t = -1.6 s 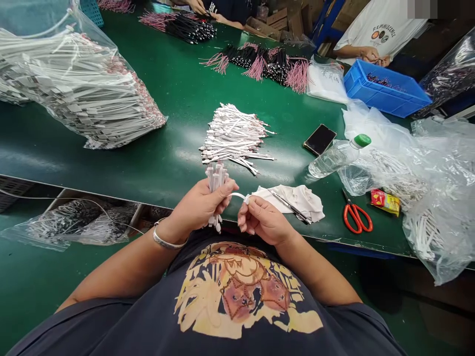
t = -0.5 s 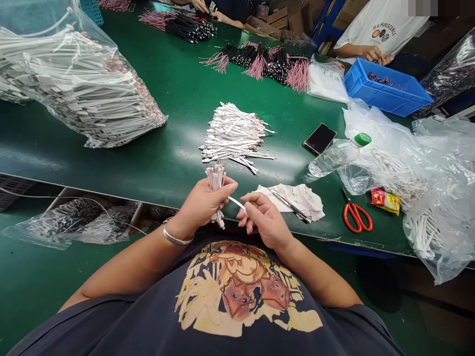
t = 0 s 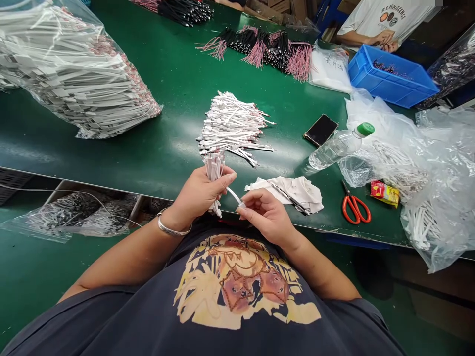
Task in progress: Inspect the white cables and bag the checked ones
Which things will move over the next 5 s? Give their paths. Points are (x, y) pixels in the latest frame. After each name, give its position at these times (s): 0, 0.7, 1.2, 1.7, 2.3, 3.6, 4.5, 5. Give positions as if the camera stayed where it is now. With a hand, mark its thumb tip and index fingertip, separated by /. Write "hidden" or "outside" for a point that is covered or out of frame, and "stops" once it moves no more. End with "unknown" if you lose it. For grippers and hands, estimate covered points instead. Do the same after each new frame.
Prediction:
bundle of white cables: (214, 181) (214, 190) (225, 190) (232, 191) (223, 193) (230, 196) stops
single white cable: (234, 195) (241, 171) (235, 165) (256, 169) (247, 165) (253, 168) stops
metal tweezers: (289, 198) (289, 198) (289, 198) (282, 190) (277, 187) hidden hidden hidden
left hand: (237, 175)/(233, 178) (234, 183)/(237, 182) (247, 190)/(246, 195) (250, 195)/(247, 194) (242, 197)/(242, 195) stops
right hand: (242, 211)/(243, 201) (250, 198)/(254, 195) (253, 199)/(247, 195) (288, 192)/(284, 190) (282, 190)/(282, 191) (252, 208)/(242, 189) (253, 206)/(242, 190) (254, 204)/(242, 192)

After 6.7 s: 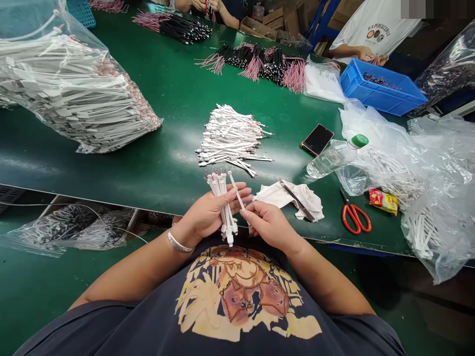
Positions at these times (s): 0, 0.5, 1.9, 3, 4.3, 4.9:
left hand: (239, 192)/(244, 186) (228, 180)/(235, 176) (226, 178)/(237, 175) (225, 181)/(237, 175) (224, 182)/(236, 173) (221, 190)/(231, 181)
right hand: (242, 213)/(245, 222) (241, 223)/(240, 221) (243, 220)/(239, 221) (250, 219)/(245, 224) (246, 226)/(242, 230) (240, 231)/(241, 235)

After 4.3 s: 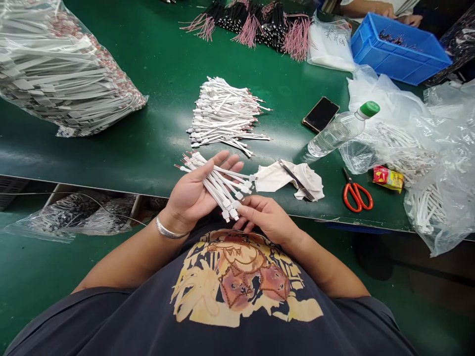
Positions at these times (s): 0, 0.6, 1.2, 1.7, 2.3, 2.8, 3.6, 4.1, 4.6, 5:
bundle of white cables: (217, 185) (216, 193) (220, 196) (221, 199) (223, 215) (231, 229) hidden (223, 223) (209, 217) (208, 218)
left hand: (214, 161)/(227, 151) (210, 169)/(220, 159) (214, 176)/(223, 166) (216, 180)/(224, 168) (216, 200)/(225, 190) (229, 213)/(237, 202) unknown
right hand: (239, 206)/(236, 210) (233, 211)/(236, 216) (235, 215)/(238, 210) (236, 220)/(239, 215) (238, 232)/(240, 229) (249, 242)/(248, 240) (244, 240)/(239, 238) (237, 243)/(235, 241) (228, 235)/(229, 235) (227, 235)/(228, 236)

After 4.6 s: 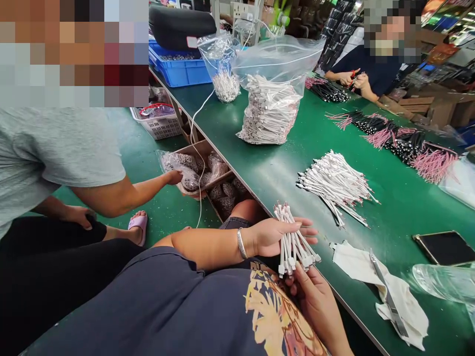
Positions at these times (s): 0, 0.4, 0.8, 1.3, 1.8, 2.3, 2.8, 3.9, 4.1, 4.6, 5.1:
bundle of white cables: (292, 238) (291, 239) (290, 239) (292, 240) (291, 242) (292, 247) (293, 244) (299, 256) (290, 248) (286, 242) (284, 239)
left hand: (300, 227)/(312, 225) (300, 226)/(310, 225) (299, 227)/(310, 225) (302, 227)/(312, 226) (301, 230)/(311, 228) (302, 233)/(312, 233) (303, 229)/(316, 228) (311, 243)/(325, 243) (303, 235)/(313, 234) (296, 227)/(306, 226) (295, 226)/(304, 225)
right hand: (296, 266)/(290, 267) (295, 266)/(289, 267) (293, 264)/(289, 267) (294, 266)/(292, 266) (292, 269)/(290, 269) (292, 273)/(289, 272) (301, 273)/(296, 275) (304, 284)/(297, 280) (299, 278)/(293, 280) (289, 268)/(284, 268) (288, 267)/(284, 267)

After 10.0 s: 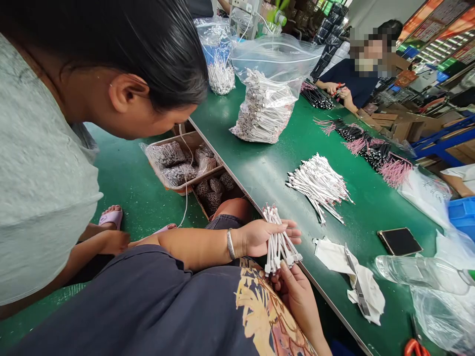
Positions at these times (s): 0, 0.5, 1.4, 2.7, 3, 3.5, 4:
bundle of white cables: (278, 239) (278, 240) (277, 239) (276, 237) (264, 199) (201, 54) (283, 219)
left hand: (288, 227)/(296, 226) (287, 229)/(297, 229) (286, 228)/(296, 227) (288, 223)/(294, 224) (271, 183)/(279, 181) (197, 31)/(204, 25) (295, 205)/(306, 203)
right hand: (282, 264)/(277, 266) (282, 265)/(277, 267) (281, 263)/(276, 265) (279, 256)/(273, 256) (279, 257)/(273, 261) (278, 254)/(272, 260) (291, 250)/(282, 249)

